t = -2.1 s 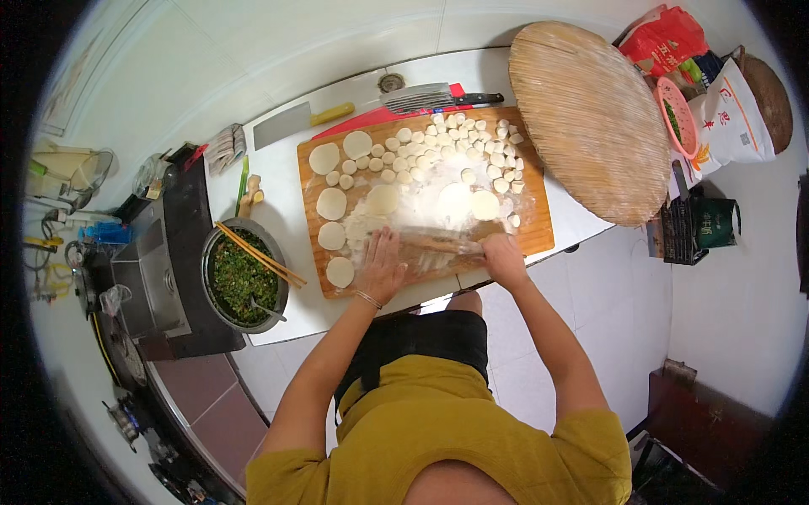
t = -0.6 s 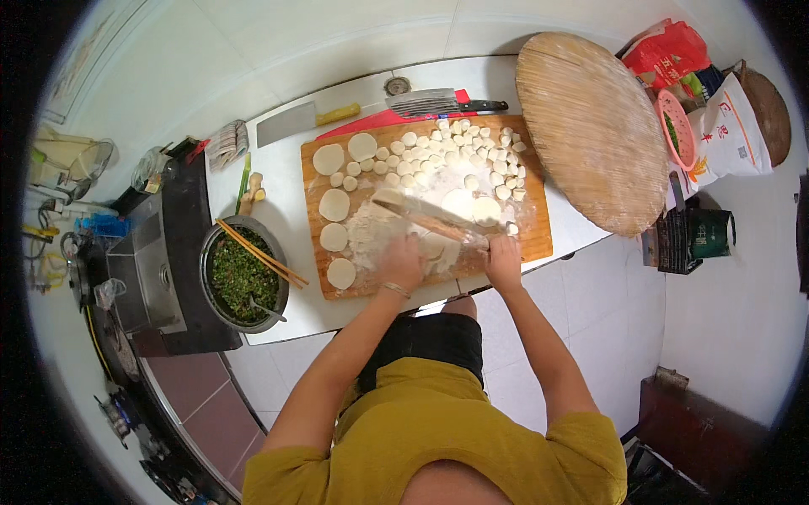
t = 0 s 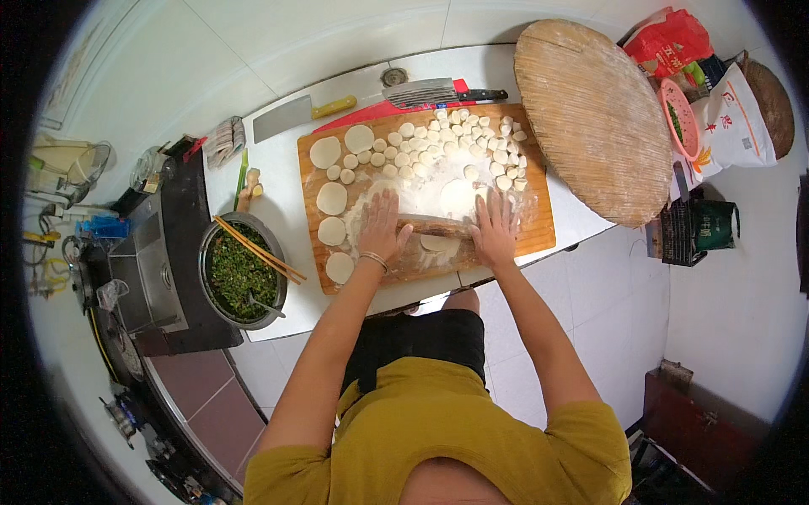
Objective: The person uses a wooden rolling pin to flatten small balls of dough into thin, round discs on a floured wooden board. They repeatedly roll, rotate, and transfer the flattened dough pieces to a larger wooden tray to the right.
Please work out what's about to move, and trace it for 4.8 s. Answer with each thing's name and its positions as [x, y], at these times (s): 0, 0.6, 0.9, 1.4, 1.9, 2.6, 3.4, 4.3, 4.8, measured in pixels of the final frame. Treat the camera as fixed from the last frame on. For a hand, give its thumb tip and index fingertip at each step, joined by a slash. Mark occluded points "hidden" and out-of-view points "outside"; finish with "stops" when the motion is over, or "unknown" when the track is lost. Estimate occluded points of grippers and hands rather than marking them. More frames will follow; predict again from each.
wooden rolling pin: [436, 227] [423, 243] [436, 227] [429, 235] [422, 225] [436, 217] [472, 219] [434, 228] [436, 225]
white dough piece: [435, 241] [429, 238] [434, 233] [429, 240] [430, 243] [438, 232] [420, 229] [432, 243] [430, 241]
left hand: [406, 233]/[391, 199] [398, 253]/[387, 221] [406, 225]/[395, 193] [396, 234]/[383, 202] [431, 246]/[412, 242] [446, 230]/[441, 233] [418, 244]/[416, 212] [407, 228]/[391, 195] [410, 223]/[389, 191]
right hand: [473, 230]/[480, 204] [464, 247]/[472, 218] [470, 243]/[478, 214] [461, 242]/[468, 210] [467, 257]/[473, 246] [466, 264]/[467, 266] [492, 252]/[478, 265] [465, 230]/[476, 202] [465, 223]/[475, 191]

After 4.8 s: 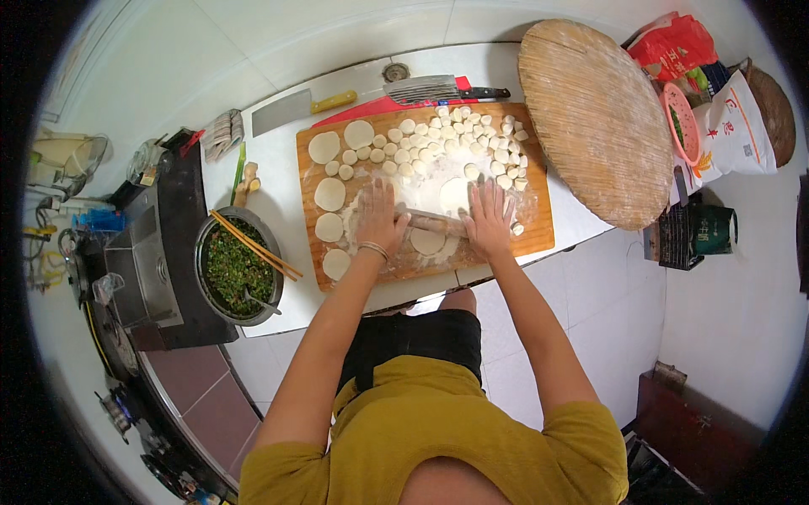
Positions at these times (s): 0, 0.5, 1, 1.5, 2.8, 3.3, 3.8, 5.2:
wooden rolling pin: [435, 223] [435, 216] [449, 212] [423, 237] [526, 195] [477, 193] [468, 206] [429, 230]
white dough piece: [429, 239] [431, 240] [437, 239] [432, 246] [421, 191] stops
white dough piece: [517, 229] [517, 229] [517, 229] [517, 229] [511, 223] [421, 235] hidden [430, 245]
left hand: [408, 220]/[388, 188] [433, 246]/[408, 212] [410, 245]/[420, 226] [394, 258]/[377, 224] [501, 237]/[508, 229] [430, 256]/[426, 231] [454, 235]/[438, 198] [420, 242]/[407, 220]
right hand: [463, 221]/[475, 190] [482, 243]/[487, 231] [493, 245]/[498, 234] [465, 236]/[464, 206] [531, 251]/[542, 247] [499, 245]/[511, 240] [500, 249]/[510, 242] [475, 258]/[477, 243]

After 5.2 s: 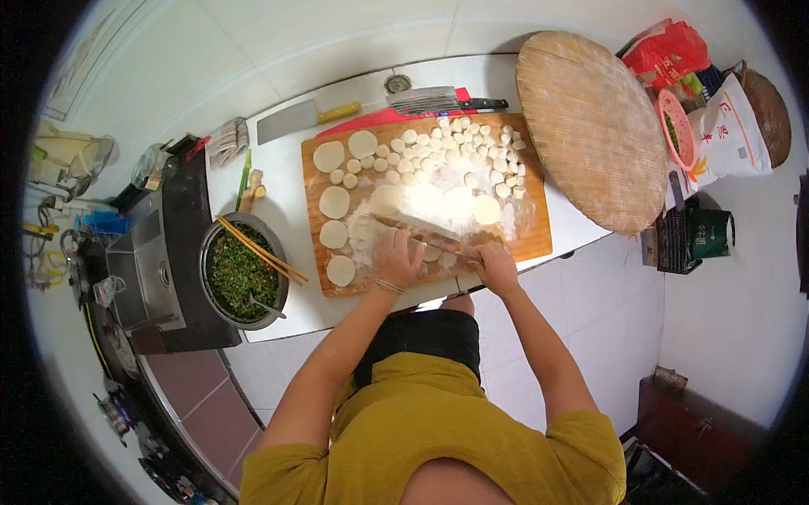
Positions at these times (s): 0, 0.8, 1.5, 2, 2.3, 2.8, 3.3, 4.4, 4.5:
wooden rolling pin: [430, 237] [442, 240] [440, 229] [434, 237] [432, 236] [446, 225] [427, 260] [468, 208] [465, 216]
white dough piece: [431, 251] [441, 252] [441, 234] [443, 239] [450, 245] [432, 245] [433, 247] [440, 248] [440, 250]
left hand: [421, 249]/[409, 228] [415, 238]/[399, 204] [411, 224]/[395, 191] [434, 246]/[437, 217] [450, 248]/[449, 241] [406, 261]/[394, 249] [399, 273]/[391, 239] [440, 262]/[444, 237] [428, 260]/[442, 238]
right hand: [475, 265]/[477, 250] [477, 236]/[484, 207] [475, 215]/[485, 189] [472, 254]/[476, 242] [473, 258]/[476, 248] [482, 260]/[487, 248] [463, 272]/[470, 242] [494, 254]/[506, 248] [497, 256]/[507, 249]

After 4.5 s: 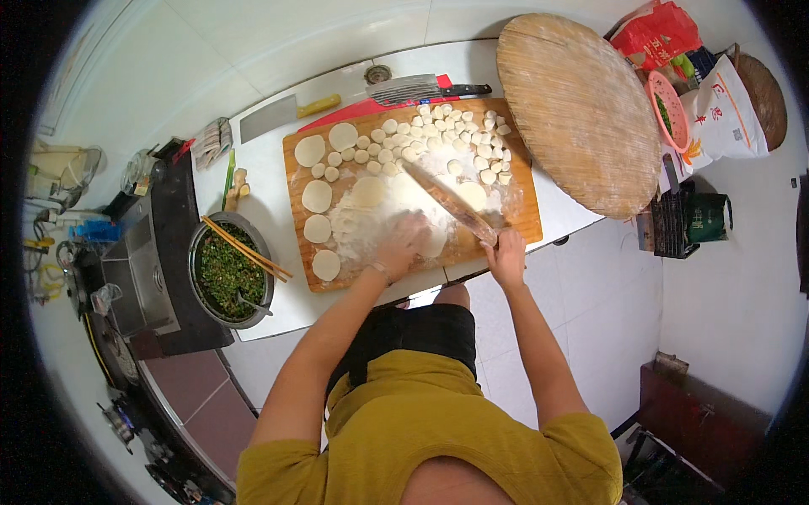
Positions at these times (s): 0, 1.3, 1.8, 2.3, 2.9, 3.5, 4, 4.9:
wooden rolling pin: [451, 205] [502, 203] [496, 203] [487, 199] [420, 249] [419, 228] [415, 220] [422, 229]
white dough piece: [426, 240] [473, 228] [491, 219] stops
white dough piece: hidden hidden hidden [380, 177] [421, 238] stops
left hand: [416, 250]/[428, 228] [475, 263]/[483, 230] [396, 186]/[399, 163] [392, 188]/[388, 180] [388, 255]/[380, 226] [389, 228]/[377, 195] [392, 247]/[372, 223] [392, 230]/[380, 197]
right hand: [486, 244]/[496, 237] [506, 252]/[515, 249] [503, 249]/[513, 246] [495, 248]/[507, 242] [450, 258]/[455, 239] [450, 221]/[456, 193] [451, 250]/[459, 243] [454, 230]/[463, 200]

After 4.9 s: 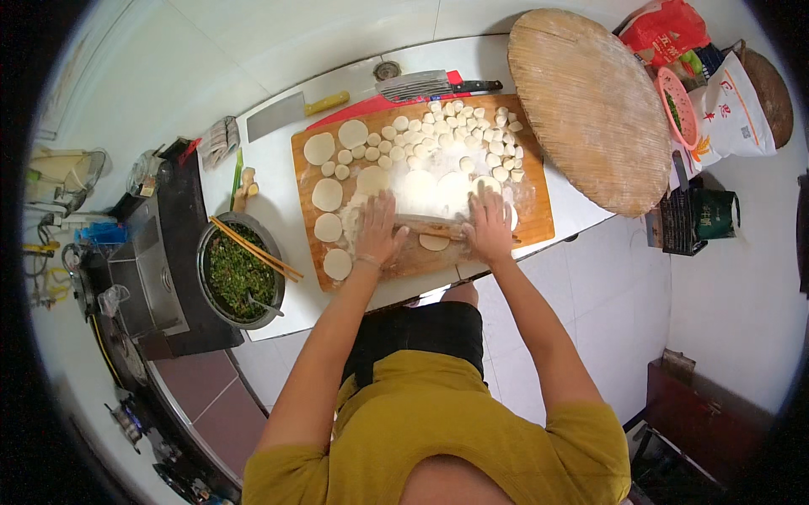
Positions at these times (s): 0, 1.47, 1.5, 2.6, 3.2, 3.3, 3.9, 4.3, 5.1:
wooden rolling pin: [434, 229] [450, 203] [455, 205] [430, 233] [429, 241] [427, 253] [452, 213] [430, 217] [487, 189]
left hand: [403, 230]/[390, 196] [417, 236]/[411, 231] [409, 230]/[403, 226] [405, 230]/[390, 196] [399, 247]/[383, 214] [396, 262]/[380, 231] [429, 258]/[433, 226] [397, 213]/[379, 184] [434, 231]/[434, 213]
right hand: [465, 229]/[474, 199] [479, 241]/[477, 256] [481, 239]/[477, 254] [459, 240]/[460, 211] [463, 240]/[470, 208] [462, 264]/[466, 240] [494, 245]/[505, 235] [460, 211]/[469, 180] [504, 244]/[512, 243]

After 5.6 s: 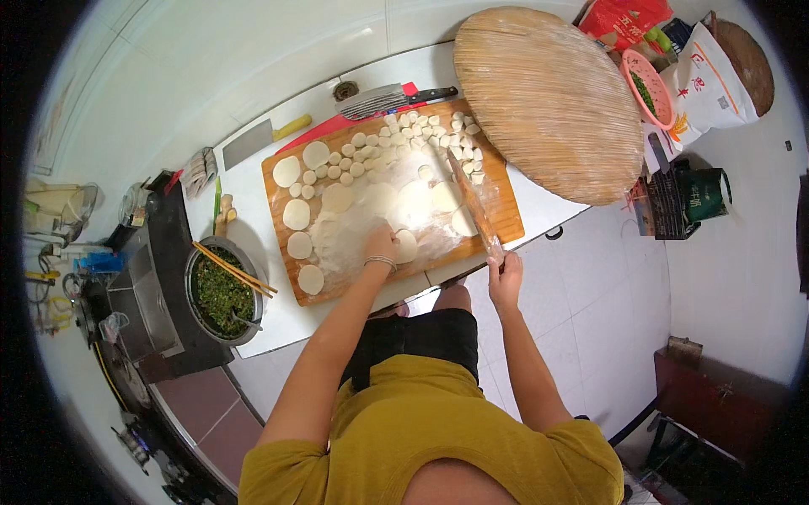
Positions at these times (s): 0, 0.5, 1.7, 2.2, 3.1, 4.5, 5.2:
wooden rolling pin: [474, 206] [484, 212] [405, 221] [394, 221] [400, 230] [392, 250] [399, 248]
white dough piece: [402, 246] [406, 240] [495, 203] stops
white dough piece: [307, 192] [307, 192] [312, 183] [335, 220] [366, 245] [383, 256] [385, 253]
left hand: [396, 241]/[390, 235] [397, 236]/[394, 228] [325, 190]/[313, 181] [357, 240]/[346, 217] [376, 259]/[371, 237] [369, 262]/[348, 232] [375, 266]/[360, 238]
right hand: [489, 260]/[498, 261] [505, 264]/[513, 260] [446, 262]/[457, 255] [432, 263]/[444, 262] [439, 267]/[452, 266] [430, 255]/[431, 238] [445, 261]/[451, 250]

